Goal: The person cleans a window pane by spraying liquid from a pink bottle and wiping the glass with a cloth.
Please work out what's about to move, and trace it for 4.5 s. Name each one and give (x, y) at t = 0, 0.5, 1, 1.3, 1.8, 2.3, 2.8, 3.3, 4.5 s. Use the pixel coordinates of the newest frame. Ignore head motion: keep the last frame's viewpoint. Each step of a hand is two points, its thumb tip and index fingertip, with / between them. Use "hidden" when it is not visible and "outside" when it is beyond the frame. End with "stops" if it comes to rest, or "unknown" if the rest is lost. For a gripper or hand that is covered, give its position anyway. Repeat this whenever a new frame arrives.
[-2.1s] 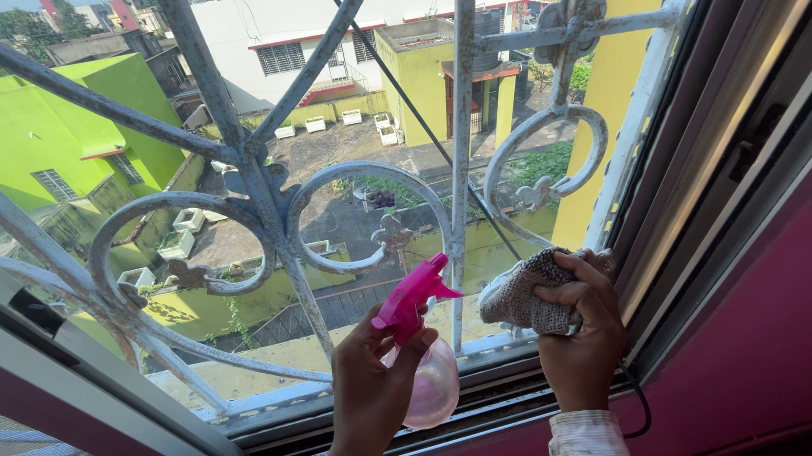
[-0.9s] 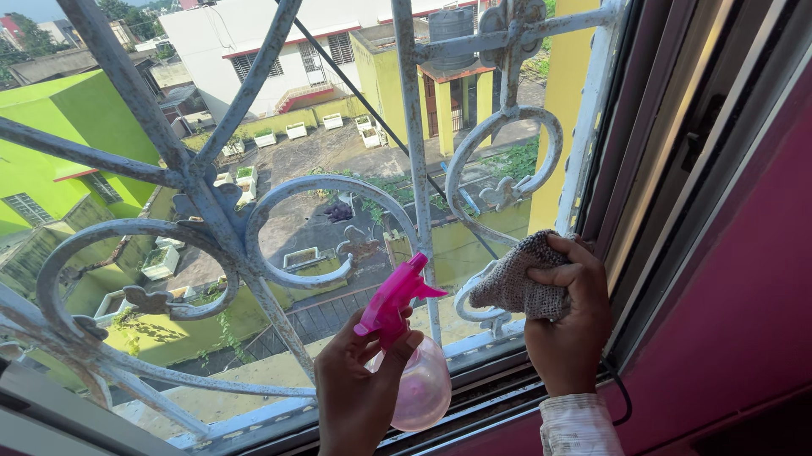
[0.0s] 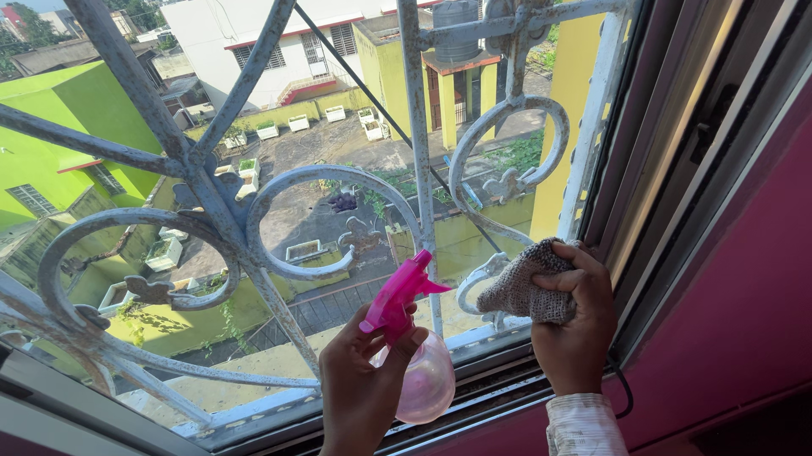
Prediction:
pink spray bottle: (409, 338) (407, 342) (395, 339) (392, 341) (388, 344) (391, 346) (389, 348) (385, 347) (367, 349)
left hand: (423, 332)/(407, 300) (420, 337)/(406, 303) (404, 331)/(393, 302) (405, 333)/(393, 304) (400, 331)/(390, 304) (403, 335)/(392, 309) (400, 335)/(390, 310) (396, 335)/(386, 309) (380, 338)/(369, 315)
right hand: (531, 295)/(541, 284) (533, 295)/(542, 285) (533, 301)/(543, 286) (533, 285)/(544, 267) (533, 291)/(541, 277) (531, 294)/(541, 282) (530, 297)/(542, 287) stops

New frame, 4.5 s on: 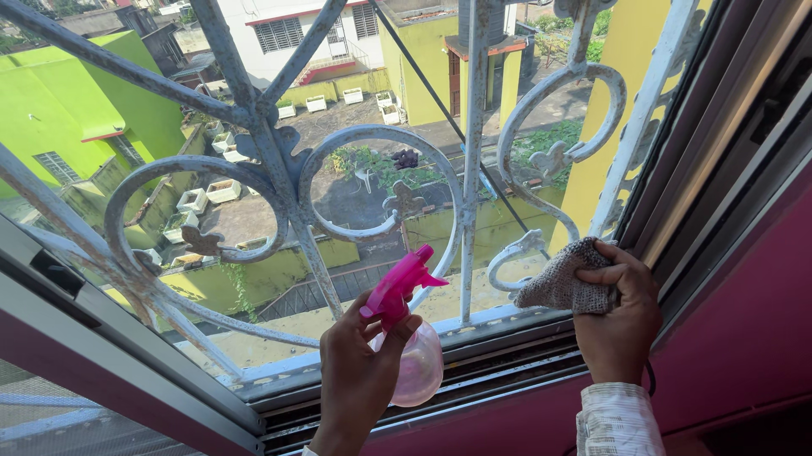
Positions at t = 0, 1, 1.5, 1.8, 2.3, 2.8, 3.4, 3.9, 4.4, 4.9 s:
pink spray bottle: (402, 327) (413, 322) (410, 330) (411, 329) (416, 330) (418, 332) (411, 335) (413, 334) stops
grey knitted cloth: (568, 280) (585, 268) (572, 276) (572, 278) (574, 284) (581, 289) (570, 280) (573, 283) (574, 289) (573, 295)
left hand: (417, 317)/(406, 293) (426, 318)/(412, 294) (423, 321)/(413, 299) (428, 321)/(415, 296) (432, 323)/(417, 293) (430, 324)/(413, 294) (425, 329)/(409, 296) (428, 328)/(411, 293) stops
right hand: (568, 284)/(584, 278) (580, 275)/(606, 268) (569, 278)/(592, 274) (569, 279)/(592, 277) (572, 287)/(594, 284) (574, 291)/(601, 287) (568, 280)/(593, 278) (568, 280)/(593, 283) (569, 291)/(596, 289) (565, 294)/(592, 295)

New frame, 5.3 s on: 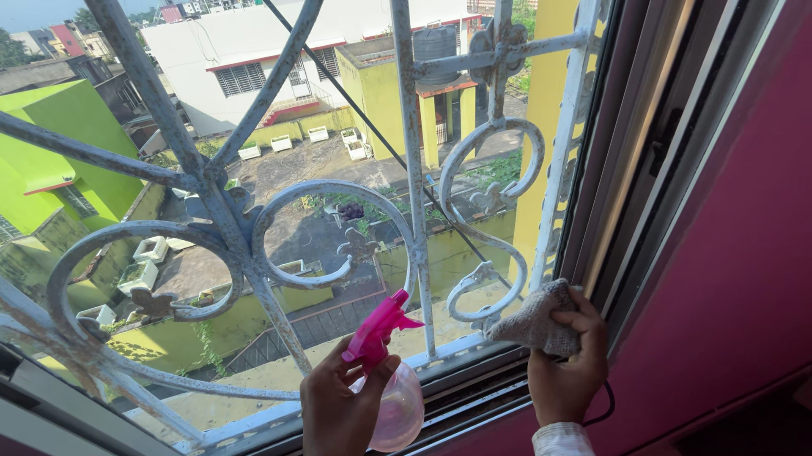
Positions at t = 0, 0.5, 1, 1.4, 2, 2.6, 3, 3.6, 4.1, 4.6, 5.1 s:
pink spray bottle: (382, 370) (383, 366) (379, 364) (375, 365) (375, 362) (373, 363) (372, 364) (376, 362) (379, 354) (364, 365) (361, 366)
grey knitted cloth: (537, 320) (524, 291) (525, 295) (524, 300) (522, 308) (524, 292) (517, 296) (519, 305) (520, 313) (498, 288) (496, 295)
left hand: (394, 356)/(382, 329) (394, 355)/(379, 329) (391, 353)/(379, 331) (389, 354)/(375, 326) (388, 353)/(374, 328) (384, 352)/(370, 330) (386, 353)/(370, 331) (389, 351)/(373, 329) (391, 347)/(375, 323) (378, 356)/(360, 330) (374, 358)/(354, 329)
right hand: (529, 325)/(555, 313) (526, 304)/(545, 262) (524, 310)/(542, 268) (523, 318)/(538, 277) (522, 323)/(538, 285) (523, 308)/(538, 267) (518, 310)/(531, 271) (516, 318)/(529, 281) (520, 333)/(528, 288) (495, 310)/(520, 261) (493, 316)/(510, 272)

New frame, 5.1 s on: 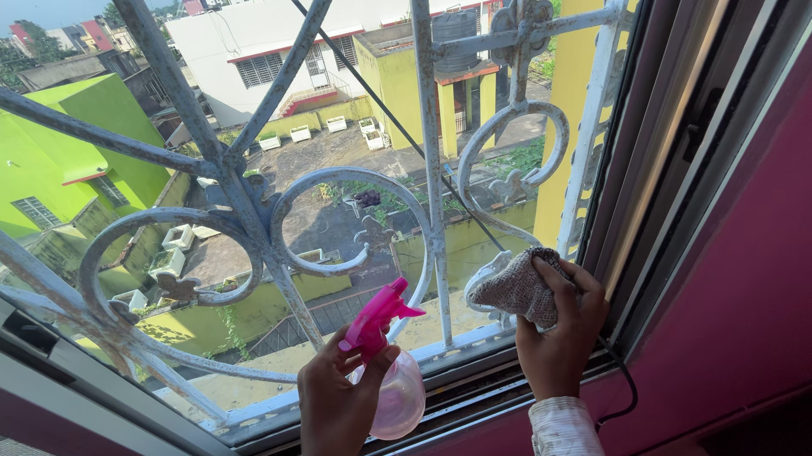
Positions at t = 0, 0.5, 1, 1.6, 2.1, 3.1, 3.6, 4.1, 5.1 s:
pink spray bottle: (382, 357) (385, 353) (383, 350) (370, 349) (371, 352) (372, 346) (370, 345) (373, 338) (358, 345)
grey knitted cloth: (520, 288) (522, 294) (518, 301) (506, 278) (500, 282) (497, 295) (479, 266) (475, 283) (483, 269)
left hand: (395, 349)/(374, 320) (398, 341)/(382, 321) (394, 337)/(379, 310) (379, 336)/(368, 314) (382, 340)/(369, 318) (385, 335)/(373, 314) (382, 333)/(370, 308) (387, 326)/(376, 306) (371, 334)/(357, 312)
right hand: (516, 309)/(536, 264) (520, 317)/(534, 272) (510, 318)/(532, 275) (497, 297)/(527, 256) (491, 298)/(519, 260) (486, 313)/(515, 272) (476, 289)/(503, 243) (471, 301)/(489, 258) (474, 289)/(504, 245)

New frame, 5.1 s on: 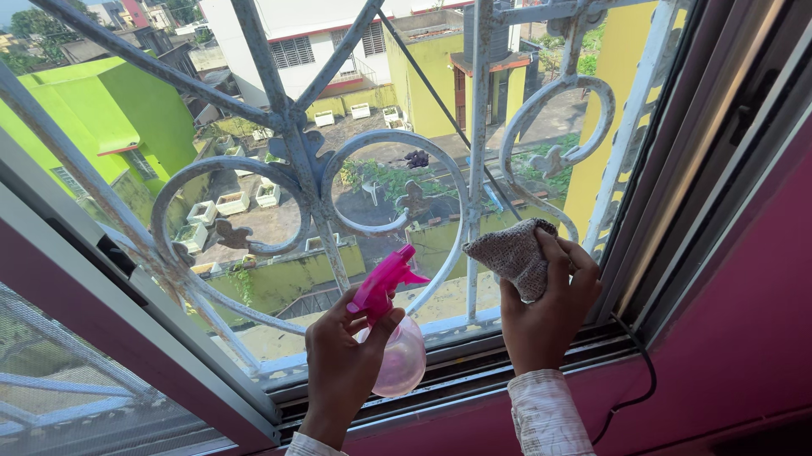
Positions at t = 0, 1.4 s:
grey knitted cloth: (514, 256) (487, 300)
right hand: (503, 276)/(538, 234) (492, 321)/(494, 275)

